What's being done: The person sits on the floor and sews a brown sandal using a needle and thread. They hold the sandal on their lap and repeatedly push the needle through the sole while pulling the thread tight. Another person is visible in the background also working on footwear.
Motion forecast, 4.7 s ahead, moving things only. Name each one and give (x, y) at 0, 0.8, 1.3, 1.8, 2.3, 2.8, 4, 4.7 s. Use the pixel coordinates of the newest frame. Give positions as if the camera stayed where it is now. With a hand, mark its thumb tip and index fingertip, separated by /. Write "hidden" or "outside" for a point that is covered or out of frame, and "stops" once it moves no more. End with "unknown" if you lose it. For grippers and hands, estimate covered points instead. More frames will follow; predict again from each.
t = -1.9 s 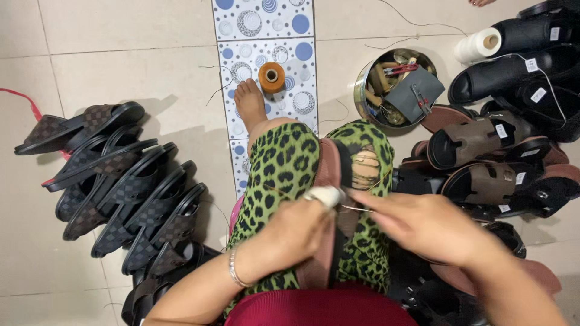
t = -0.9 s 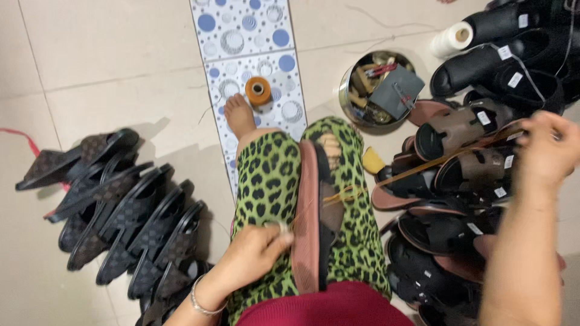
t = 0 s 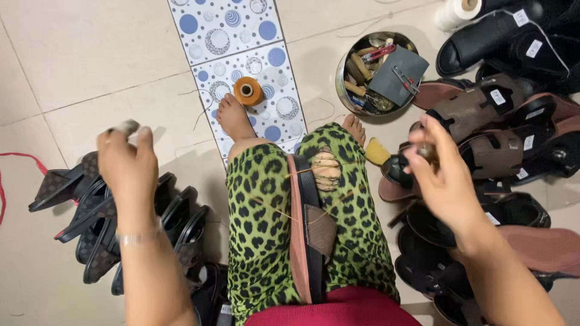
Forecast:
brown sandal with reddish sole: (309, 228) (307, 230) (313, 229) (311, 211) (310, 216) (313, 229) (307, 223) (304, 231)
wooden-handled sewing awl: (426, 154) (372, 193) (338, 218) (367, 215) hidden hidden hidden (310, 212)
orange sewing thread: (313, 217) (308, 220) (305, 222) (326, 219) (287, 216) (324, 211) (314, 209) hidden
left hand: (156, 127)/(152, 130) (308, 234)/(297, 176) (303, 229)/(303, 232) (338, 256)/(341, 248) (342, 280)/(313, 282) (287, 228)/(286, 219) (213, 173)/(204, 142) (305, 228)/(295, 168)
right hand: (402, 160)/(408, 128) (331, 216)/(319, 211) (338, 221)/(333, 200) (349, 218)/(347, 228) (338, 237)/(323, 239) (356, 183)/(360, 195) (385, 190)/(372, 169) (318, 214)/(315, 203)

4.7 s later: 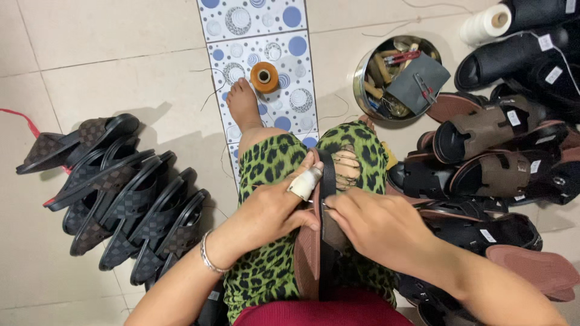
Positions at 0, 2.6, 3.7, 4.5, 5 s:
brown sandal with reddish sole: (319, 226) (314, 180) (323, 214) (323, 218) (323, 225)
wooden-handled sewing awl: (328, 207) (372, 192) (352, 226) (374, 231) (391, 235)
orange sewing thread: hidden (298, 195) (306, 201) (424, 188) (342, 218)
left hand: (320, 223)/(319, 160) (324, 219)/(316, 225) (334, 246)/(313, 253) (299, 230)/(272, 244) (306, 230)/(297, 220)
right hand: (336, 210)/(334, 198) (349, 201)/(342, 199) (329, 227)/(319, 221) outside (362, 245)/(363, 250)

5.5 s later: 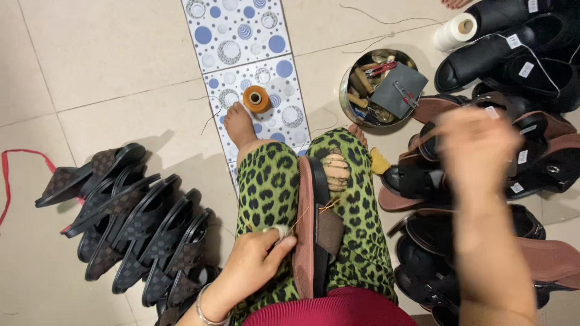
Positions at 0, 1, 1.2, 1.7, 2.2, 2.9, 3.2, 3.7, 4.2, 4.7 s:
wooden-handled sewing awl: (391, 204) (427, 159) (361, 207) (347, 206) (333, 205) (351, 205) (372, 204) (408, 204) (345, 212) hidden
orange sewing thread: (331, 204) (318, 208) (315, 211) hidden hidden (318, 211) (302, 216) (333, 208) (308, 204) (330, 205)
left hand: (293, 242)/(272, 255) (189, 131)/(184, 130) (296, 225)/(288, 162) (311, 233)/(302, 170) (304, 209)/(299, 211) (302, 228)/(298, 201) (303, 223)/(291, 194) (273, 208)/(265, 170) (276, 214)/(274, 189) (299, 239)/(295, 253)
right hand: (466, 131)/(470, 130) (399, 162)/(407, 132) (357, 219)/(334, 193) (330, 211)/(320, 205) (337, 210)/(326, 192) (357, 214)/(329, 203) (323, 209)/(317, 202) (409, 211)/(384, 187) (352, 226)/(349, 221) (460, 142)/(462, 125)

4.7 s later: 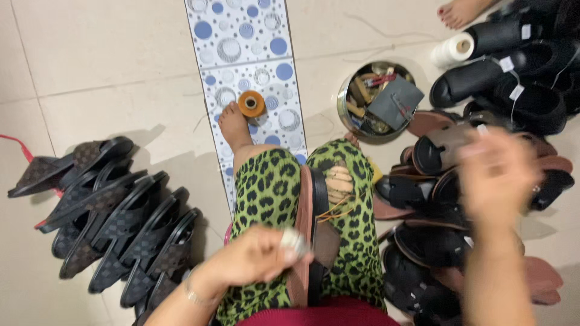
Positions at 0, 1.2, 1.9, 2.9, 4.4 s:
wooden-handled sewing awl: hidden (354, 209) (340, 206) hidden hidden
orange sewing thread: (333, 214) (307, 212) hidden hidden (320, 202)
left hand: (301, 248)/(297, 262) (311, 225)/(312, 167) (294, 236)/(302, 235) (310, 226)/(302, 195) (288, 211)/(287, 187)
right hand: (465, 157)/(468, 140) (354, 220)/(329, 205) (339, 213)/(334, 189) (335, 216)/(326, 205) (350, 208)/(339, 194)

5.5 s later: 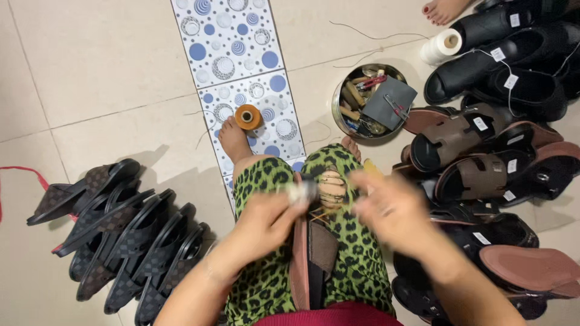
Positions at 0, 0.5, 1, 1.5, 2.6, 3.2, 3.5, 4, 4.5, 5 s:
brown sandal with reddish sole: (313, 245) (309, 239) (309, 239) (299, 236) (299, 216) stops
wooden-handled sewing awl: hidden (376, 197) outside outside outside outside outside outside outside outside
orange sewing thread: (323, 214) (312, 205) (284, 212) stops
left hand: (303, 205)/(300, 219) (214, 111)/(218, 121) (240, 231)/(236, 219) (307, 237)/(279, 211) (189, 232)/(172, 228) (230, 223)/(219, 209) (241, 231)/(219, 208) (277, 227)/(257, 206) (274, 220)/(256, 202) (276, 220)/(257, 203)
right hand: (370, 197)/(370, 181) (355, 180)/(352, 195) outside outside outside outside outside outside outside outside

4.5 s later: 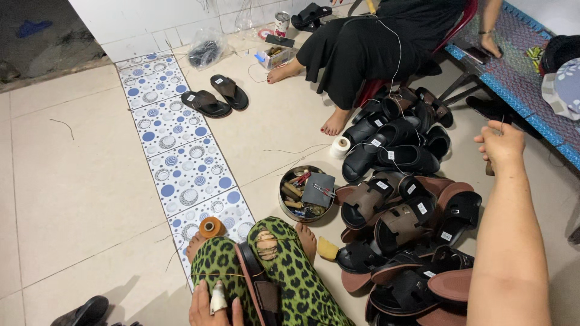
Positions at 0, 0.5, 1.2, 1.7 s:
wooden-handled sewing awl: (491, 165) (492, 160) (475, 152) hidden
phone in floral case: hidden hidden (506, 37) (504, 75)
right hand: (485, 129)/(487, 124) (490, 125)/(487, 121) (492, 109)/(490, 112) (466, 82)/(530, 93)

